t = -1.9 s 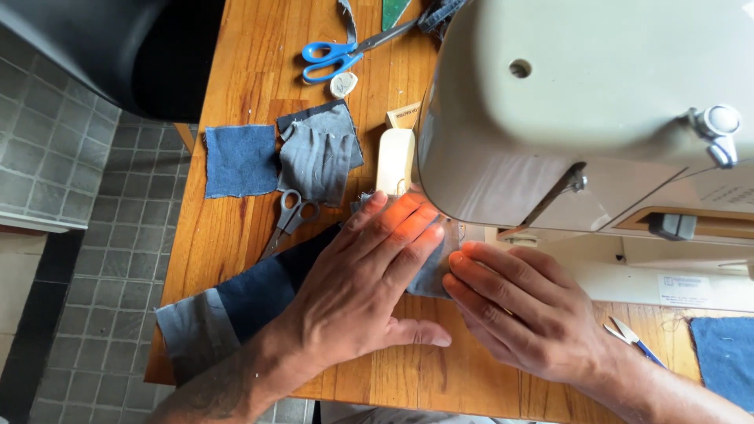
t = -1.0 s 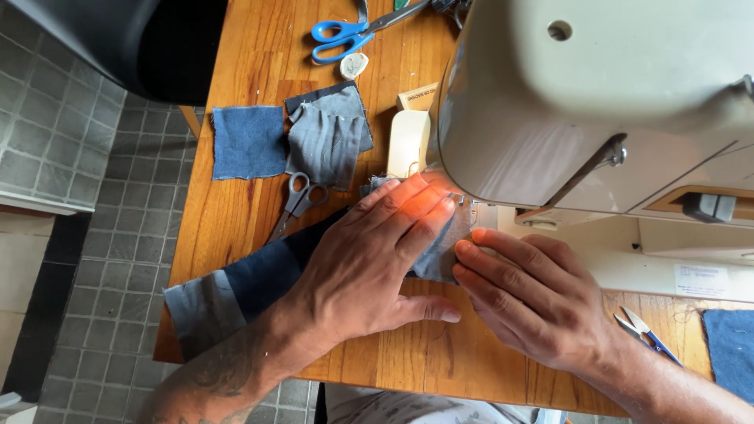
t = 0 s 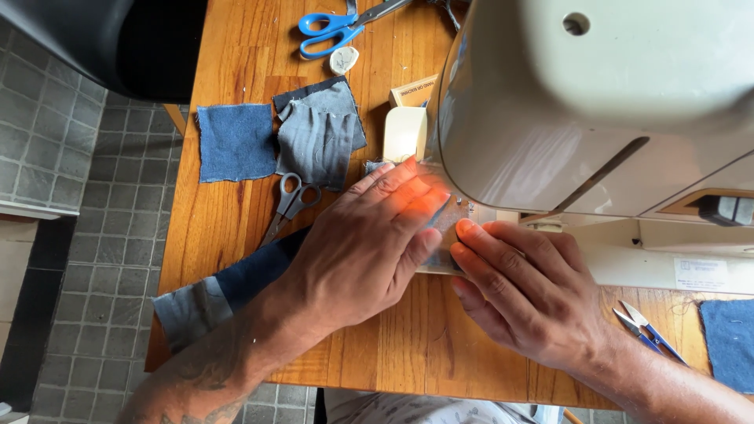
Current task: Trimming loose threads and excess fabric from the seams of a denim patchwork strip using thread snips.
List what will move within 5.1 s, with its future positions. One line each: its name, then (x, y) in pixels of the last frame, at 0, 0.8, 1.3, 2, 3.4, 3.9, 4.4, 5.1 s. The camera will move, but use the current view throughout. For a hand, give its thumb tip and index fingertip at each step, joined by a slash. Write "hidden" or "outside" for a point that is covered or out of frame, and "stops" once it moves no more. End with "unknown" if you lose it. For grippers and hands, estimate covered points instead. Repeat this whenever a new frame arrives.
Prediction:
denim patchwork strip: (290, 245) (276, 248) (267, 247) (325, 287) (348, 248) (347, 234) (347, 234) (373, 221)
left hand: (435, 235)/(438, 206) (428, 214)/(418, 201) (431, 199)/(415, 195) (438, 197)/(414, 153) (437, 164)/(435, 101) outside (424, 22)/outside (380, 236)/(371, 224)
right hand: (460, 281)/(463, 252) (454, 279)/(465, 243) (441, 287)/(468, 227) (449, 287)/(475, 233) (454, 286)/(477, 238) (472, 295)/(486, 253) (486, 302)/(498, 271) (569, 324)/(569, 321)

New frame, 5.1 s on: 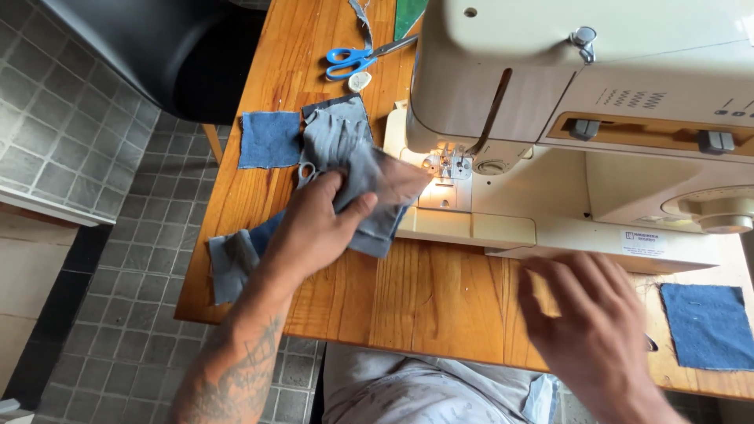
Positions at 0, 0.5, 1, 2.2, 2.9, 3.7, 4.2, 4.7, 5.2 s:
denim patchwork strip: (371, 194) (341, 229) (358, 264) (350, 263) (300, 225) (363, 276) (425, 314) (426, 328) (458, 315)
blue thread snips: (650, 344) (621, 317) (601, 323) (392, 192) (509, 296) (537, 317) stops
left hand: (374, 197)/(369, 194) (340, 243)/(336, 250) (397, 211)/(388, 161) (382, 194)/(379, 193) (387, 278)/(382, 266) (342, 282)/(314, 231) (288, 300)/(288, 266) (280, 310)/(261, 254) (274, 286)/(269, 254)
right hand: (523, 268)/(522, 266) (616, 331)/(621, 301) (595, 338)/(595, 307) (429, 221)/(405, 183) (515, 322)/(519, 275) (440, 333)/(445, 328) (649, 377)/(656, 385) (625, 369)/(655, 333) (709, 354)/(722, 310)

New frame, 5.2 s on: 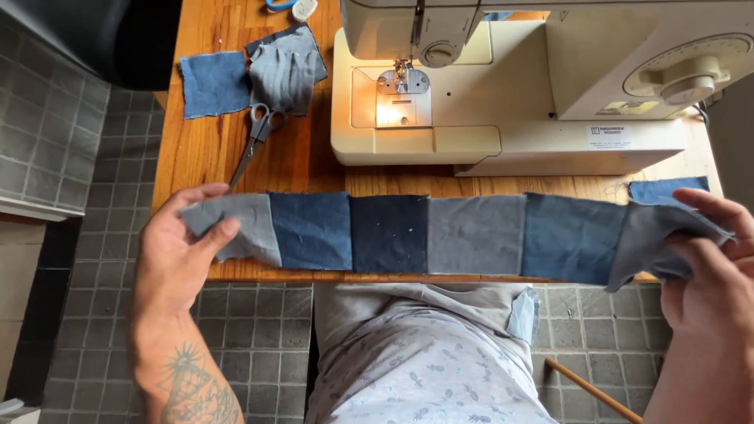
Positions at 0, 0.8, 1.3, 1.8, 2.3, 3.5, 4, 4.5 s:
denim patchwork strip: (428, 234) (392, 221) (379, 228) (372, 231) (419, 237) (389, 305) (389, 298) (383, 303)
blue denim square: (668, 188) (668, 188) (668, 188) (668, 188) (668, 188) (681, 218) (595, 234) (603, 229)
left hand: (234, 226)/(225, 196) (152, 160)/(155, 211) (168, 170)/(150, 226) (169, 176)/(160, 222) (205, 177)/(213, 178) (376, 161)/(370, 190) (395, 156)/(400, 151) (338, 156)/(342, 146)
right hand: (671, 237)/(683, 193) (669, 194)/(662, 219) (611, 207)/(616, 224) (615, 232)/(628, 210) (501, 258)/(500, 245) (686, 203)/(720, 200) (607, 215)/(649, 188) (604, 226)/(628, 216)

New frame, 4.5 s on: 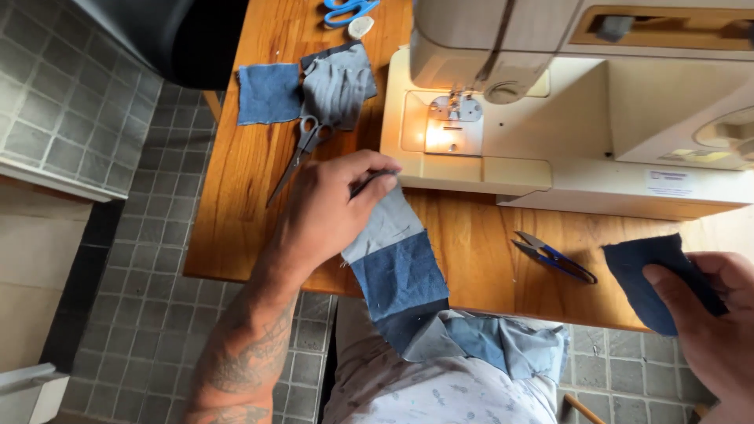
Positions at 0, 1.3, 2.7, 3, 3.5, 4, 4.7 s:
denim patchwork strip: (424, 330) (379, 323) (432, 329) (430, 325) (427, 325) (431, 331) (439, 318)
blue denim square: (657, 278) (350, 276) (461, 264) (458, 254) (450, 247) (427, 238) (422, 239)
left hand: (393, 180)/(397, 170) (374, 268)/(383, 238) (424, 263)/(408, 242) (418, 249)/(400, 231) (415, 241)/(396, 223) (466, 258)/(476, 200) (429, 225)/(426, 205)
right hand: (656, 273)/(683, 265) (388, 277)/(394, 247) (515, 250)/(531, 228) (510, 242)/(534, 223) (515, 237)/(537, 223) (468, 239)/(494, 206) (446, 282)/(452, 271)

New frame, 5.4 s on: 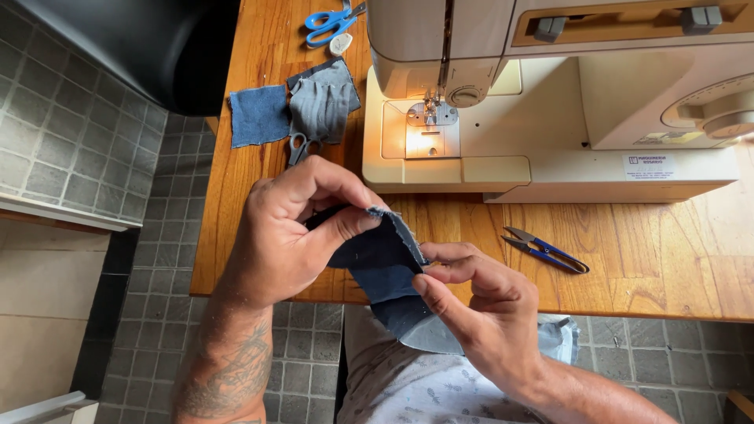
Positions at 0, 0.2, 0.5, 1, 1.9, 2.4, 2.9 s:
blue denim square: (377, 245) (379, 252) (389, 245) (385, 241) (397, 232) stops
left hand: (379, 217)/(364, 204) (372, 232)/(362, 205) (360, 238)/(358, 206) (360, 226)/(357, 208) (384, 219)/(379, 200) (387, 209)/(378, 200) (387, 212)/(370, 198)
right hand: (421, 284)/(427, 284) (428, 278)/(434, 282) (435, 280)/(466, 246) (436, 277)/(443, 247) (446, 258)/(449, 255) stops

